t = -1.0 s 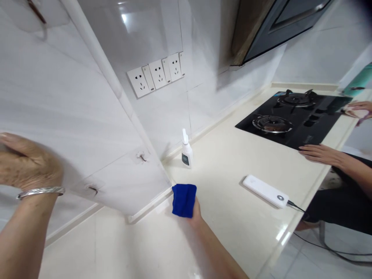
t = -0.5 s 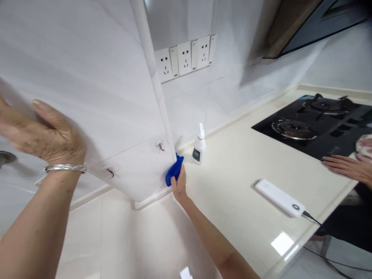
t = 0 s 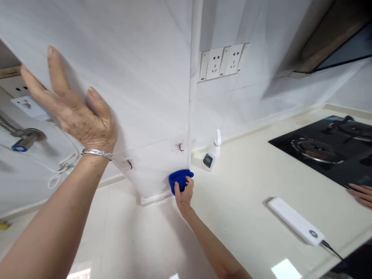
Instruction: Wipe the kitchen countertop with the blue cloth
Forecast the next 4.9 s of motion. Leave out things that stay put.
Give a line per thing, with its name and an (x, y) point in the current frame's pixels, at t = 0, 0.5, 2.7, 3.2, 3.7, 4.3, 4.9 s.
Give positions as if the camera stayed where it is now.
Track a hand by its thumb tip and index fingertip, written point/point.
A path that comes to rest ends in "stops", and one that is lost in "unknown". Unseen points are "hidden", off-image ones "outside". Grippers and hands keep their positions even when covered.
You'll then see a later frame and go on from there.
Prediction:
blue cloth: (180, 180) (142, 198) (205, 192) (207, 198) (214, 229) (216, 256) (212, 254)
right hand: (178, 183)/(186, 175) (141, 205)/(135, 202) (201, 199)/(202, 187) (200, 205)/(201, 192) (208, 242)/(208, 224) (214, 270)/(210, 250) (211, 269)/(206, 246)

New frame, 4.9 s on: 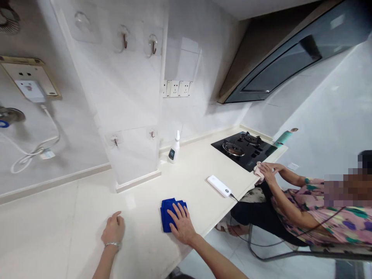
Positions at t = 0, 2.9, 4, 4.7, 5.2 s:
blue cloth: (172, 215) (100, 178) (114, 216) (115, 188) (110, 175)
left hand: (120, 216)/(121, 213) (111, 173)/(110, 172) (118, 208)/(115, 207) (114, 183)/(113, 182) (112, 168)/(112, 168)
right hand: (171, 225)/(168, 210) (196, 217)/(192, 213) (196, 217)/(192, 213) unknown

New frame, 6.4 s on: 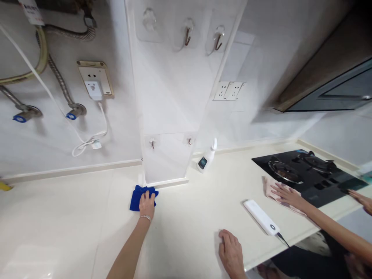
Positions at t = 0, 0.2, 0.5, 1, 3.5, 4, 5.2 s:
blue cloth: (142, 198) (149, 197) (185, 203) (186, 189) (204, 191) (186, 168) (191, 175)
left hand: (149, 199)/(154, 194) (158, 205)/(163, 198) (189, 218)/(195, 206) (192, 195)/(195, 188) unknown
right hand: (224, 243)/(219, 237) (224, 243)/(219, 236) (225, 242)/(219, 234) (226, 241)/(220, 232) (201, 187)/(202, 181) (187, 164)/(186, 161) (191, 174)/(188, 168)

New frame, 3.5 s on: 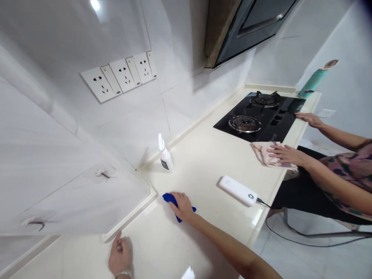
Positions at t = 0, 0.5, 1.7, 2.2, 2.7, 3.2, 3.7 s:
blue cloth: (176, 205) (149, 187) (156, 194) (148, 181) (149, 178) (165, 210) (167, 244)
right hand: (171, 203)/(170, 193) (147, 183)/(145, 178) (155, 193)/(151, 186) (145, 179)/(143, 174) (145, 175)/(146, 171) (159, 213)/(156, 204) (164, 266)/(157, 242)

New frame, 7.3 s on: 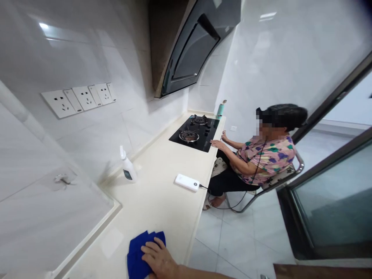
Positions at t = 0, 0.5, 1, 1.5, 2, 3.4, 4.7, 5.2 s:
blue cloth: (144, 253) (148, 256) (148, 262) (139, 216) (114, 241) outside outside outside
right hand: outside/(139, 260) outside/(144, 265) outside/(144, 266) (136, 227)/(135, 211) (103, 256)/(103, 239) (162, 249)/(155, 247) (179, 263)/(170, 255) unknown

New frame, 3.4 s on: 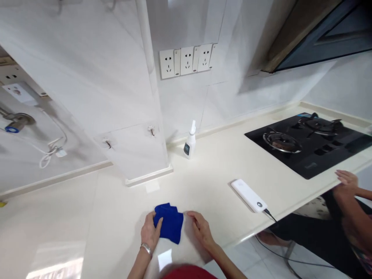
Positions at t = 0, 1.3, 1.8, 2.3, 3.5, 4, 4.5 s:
blue cloth: (169, 222) (115, 184) (117, 170) (116, 172) (116, 208) (69, 218) (42, 244)
left hand: (161, 218)/(157, 214) (122, 189)/(124, 181) (123, 173)/(126, 167) (123, 173)/(125, 168) (126, 209)/(123, 199) (80, 210)/(74, 207) (58, 225)/(48, 229)
right hand: (194, 222)/(188, 215) (202, 243)/(197, 231) unknown

